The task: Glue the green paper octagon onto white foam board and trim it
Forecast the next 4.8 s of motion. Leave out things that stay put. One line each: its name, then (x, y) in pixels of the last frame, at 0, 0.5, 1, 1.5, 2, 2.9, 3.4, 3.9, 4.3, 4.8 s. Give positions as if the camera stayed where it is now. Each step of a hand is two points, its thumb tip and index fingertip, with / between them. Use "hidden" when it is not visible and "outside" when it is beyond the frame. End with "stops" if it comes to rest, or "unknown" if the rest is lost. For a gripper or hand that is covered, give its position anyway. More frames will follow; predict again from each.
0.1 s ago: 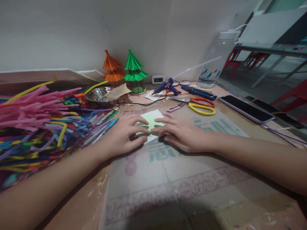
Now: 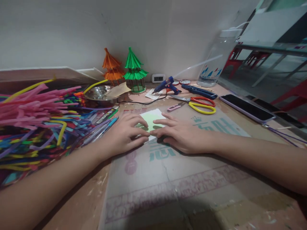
blue hot glue gun: (166, 85) (166, 85) (166, 85) (166, 85) (166, 85) (166, 85) (166, 85) (166, 85) (167, 84) (181, 83)
left hand: (147, 138)/(149, 137) (147, 138)/(144, 137) (147, 138)/(144, 132) (137, 121)/(138, 122) (148, 141)/(148, 139) (149, 141)/(150, 132) (152, 135)/(148, 132) (152, 135)/(149, 131) (152, 134)/(149, 131) (146, 129)/(150, 131)
right hand: (163, 138)/(154, 137) (163, 141)/(157, 145) (165, 134)/(158, 138) (166, 124)/(162, 126) (163, 132)/(159, 135) (164, 130)/(162, 132) (162, 129)/(160, 127) (174, 100)/(176, 96) (169, 93)/(170, 90) (172, 94)/(174, 97)

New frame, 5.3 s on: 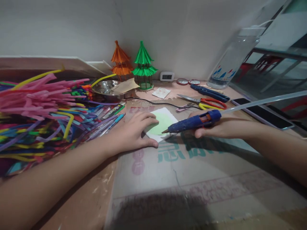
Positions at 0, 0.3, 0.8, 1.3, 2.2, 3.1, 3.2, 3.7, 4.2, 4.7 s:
blue hot glue gun: (194, 123) (193, 127) (191, 127) (189, 128) (191, 129) (195, 74) (184, 74) (174, 83) (179, 83) (179, 83)
left hand: (159, 147)/(159, 125) (163, 148)/(158, 125) (163, 148)/(158, 125) (163, 147)/(157, 124) (163, 146)/(157, 124) (163, 146)/(157, 125) (162, 146)/(157, 125) (159, 145)/(157, 127) (159, 145)/(156, 135) (159, 145)/(155, 138)
right hand: (189, 134)/(192, 130) (189, 140)/(193, 135) (186, 140)/(187, 138) (183, 142)/(191, 137) (183, 141)/(189, 137) (186, 85)/(187, 87) (180, 83)/(182, 83) (176, 90)/(178, 87) (175, 124)/(168, 121) (169, 138)/(162, 138)

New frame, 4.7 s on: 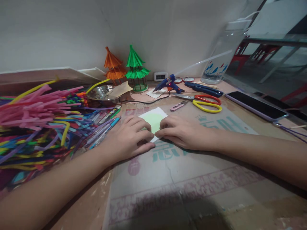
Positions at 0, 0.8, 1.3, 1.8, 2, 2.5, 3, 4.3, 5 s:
left hand: (153, 145)/(151, 138) (154, 144)/(148, 139) (153, 140)/(151, 137) (153, 141)/(151, 142) (153, 142)/(151, 141) (153, 144)/(154, 133) (153, 143)/(150, 134) (150, 136)/(148, 128) (151, 136)/(149, 128)
right hand: (162, 137)/(157, 138) (163, 135)/(154, 135) (166, 131)/(166, 133) (165, 135)/(163, 138) (165, 140)/(163, 142) (165, 138)/(164, 140) (166, 135)/(163, 137) (169, 137)/(164, 136) (172, 131)/(163, 135)

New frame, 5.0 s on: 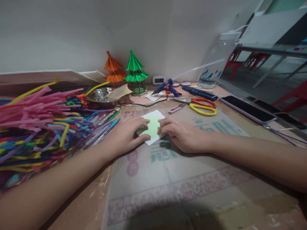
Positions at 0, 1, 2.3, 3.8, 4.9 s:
right hand: (170, 133)/(161, 136) (163, 138)/(155, 142) (167, 134)/(159, 138) (164, 133)/(156, 137) (161, 140)/(154, 141)

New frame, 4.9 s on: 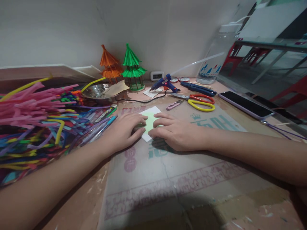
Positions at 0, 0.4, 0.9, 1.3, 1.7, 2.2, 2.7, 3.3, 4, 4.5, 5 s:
white foam board with green paper octagon: (151, 122) (151, 122) (152, 122) (152, 123) (153, 124) (156, 119) (156, 142) (157, 144) (153, 133) (146, 118) (147, 110)
left hand: (145, 130)/(145, 127) (145, 130)/(145, 127) (147, 138)/(150, 137) (144, 128)/(138, 129) (148, 139)/(145, 113) (147, 136)/(132, 98) (149, 123)/(143, 111) (149, 122)/(153, 125) (148, 121)/(145, 119) (141, 112)/(140, 112) (142, 113)/(138, 106)
right hand: (159, 136)/(152, 137) (164, 130)/(156, 136) (163, 122)/(159, 125) (166, 113)/(163, 111) (163, 112)/(160, 111) (166, 114)/(161, 97) (160, 122)/(149, 118) (161, 124)/(155, 119) (165, 111)/(164, 120) (183, 89)/(179, 88) (194, 105)/(187, 95)

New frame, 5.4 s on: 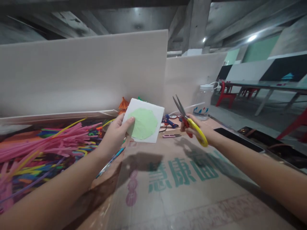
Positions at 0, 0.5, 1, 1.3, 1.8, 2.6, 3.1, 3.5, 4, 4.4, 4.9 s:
white foam board with green paper octagon: (143, 122) (157, 143) (143, 126) (145, 129) (146, 129) (146, 129) (150, 134) (150, 134) (150, 134) stops
red and yellow scissors: (189, 124) (189, 133) (182, 141) (182, 144) (182, 145) (180, 145) (183, 146) stops
left hand: (137, 118)/(137, 115) (155, 140)/(152, 139) (135, 125)/(136, 122) (140, 128)/(140, 125) (141, 129)/(142, 127) (142, 129)/(142, 128) (148, 135)/(145, 133) (148, 134)/(145, 133) (148, 134)/(145, 133) (147, 134)/(145, 132) (149, 136)/(147, 134)
right hand: (182, 128)/(180, 121) (175, 134)/(176, 125) (170, 140)/(171, 138) (168, 145)/(169, 141) (170, 145)/(169, 142) (167, 147)/(167, 141) (172, 146)/(170, 145) (170, 146)/(169, 143) (167, 146)/(169, 144) (167, 147)/(168, 145) (174, 144)/(170, 145)

